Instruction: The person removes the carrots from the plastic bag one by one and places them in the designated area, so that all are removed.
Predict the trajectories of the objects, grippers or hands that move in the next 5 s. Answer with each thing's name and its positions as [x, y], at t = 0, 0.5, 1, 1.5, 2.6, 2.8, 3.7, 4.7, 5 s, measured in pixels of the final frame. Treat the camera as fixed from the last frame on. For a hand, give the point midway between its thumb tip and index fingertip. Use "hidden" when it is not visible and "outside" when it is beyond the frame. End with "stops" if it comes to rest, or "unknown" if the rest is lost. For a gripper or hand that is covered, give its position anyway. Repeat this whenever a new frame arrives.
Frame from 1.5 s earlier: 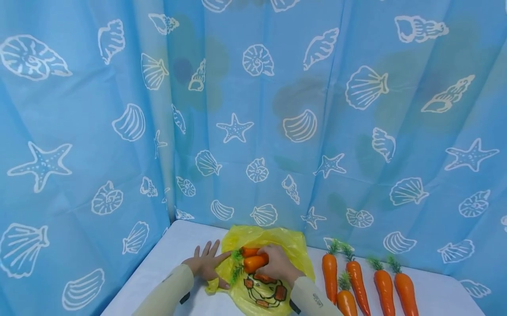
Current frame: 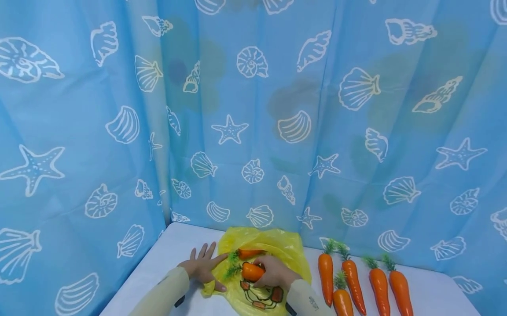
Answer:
orange carrot with green leaves: [254, 272] [253, 273] [253, 273] [254, 266] [265, 264] [268, 264] [300, 270] [342, 273] [357, 276]
right hand: [256, 273] [256, 276] [257, 274] [255, 265] [260, 253] [263, 253] [293, 257] [332, 258] [348, 260]

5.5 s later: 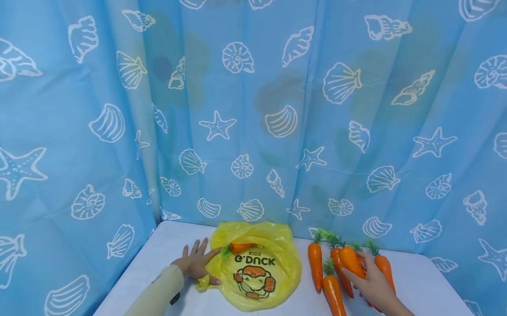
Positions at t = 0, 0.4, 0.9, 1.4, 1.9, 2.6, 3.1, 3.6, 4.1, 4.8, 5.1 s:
orange carrot with green leaves: [353, 264] [362, 267] [367, 274] [366, 282] [366, 285] [365, 288] [364, 290] [363, 289] [354, 289] stops
right hand: [347, 255] [353, 261] [362, 271] [363, 278] [363, 283] [361, 291] [359, 292] [357, 291] [357, 278] [336, 259] [326, 256]

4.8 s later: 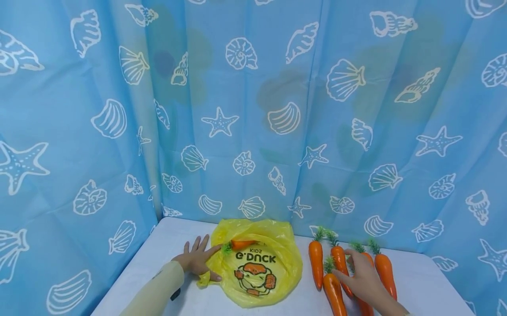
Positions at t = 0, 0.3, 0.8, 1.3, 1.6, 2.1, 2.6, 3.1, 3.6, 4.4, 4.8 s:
right hand: [337, 257] [327, 255] [311, 248] [294, 244] [283, 244] [269, 248] [262, 252] [252, 251] [246, 249] [242, 240] [241, 243]

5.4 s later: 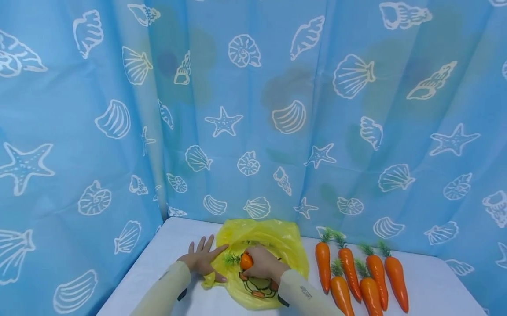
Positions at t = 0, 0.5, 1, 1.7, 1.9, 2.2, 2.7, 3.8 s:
orange carrot with green leaves: [250, 263] [251, 270] [250, 271] [263, 261] [265, 263] [268, 265] [278, 264] [343, 270]
right hand: [247, 263] [244, 263] [243, 262] [251, 250] [252, 250] [255, 251] [265, 251] [328, 250]

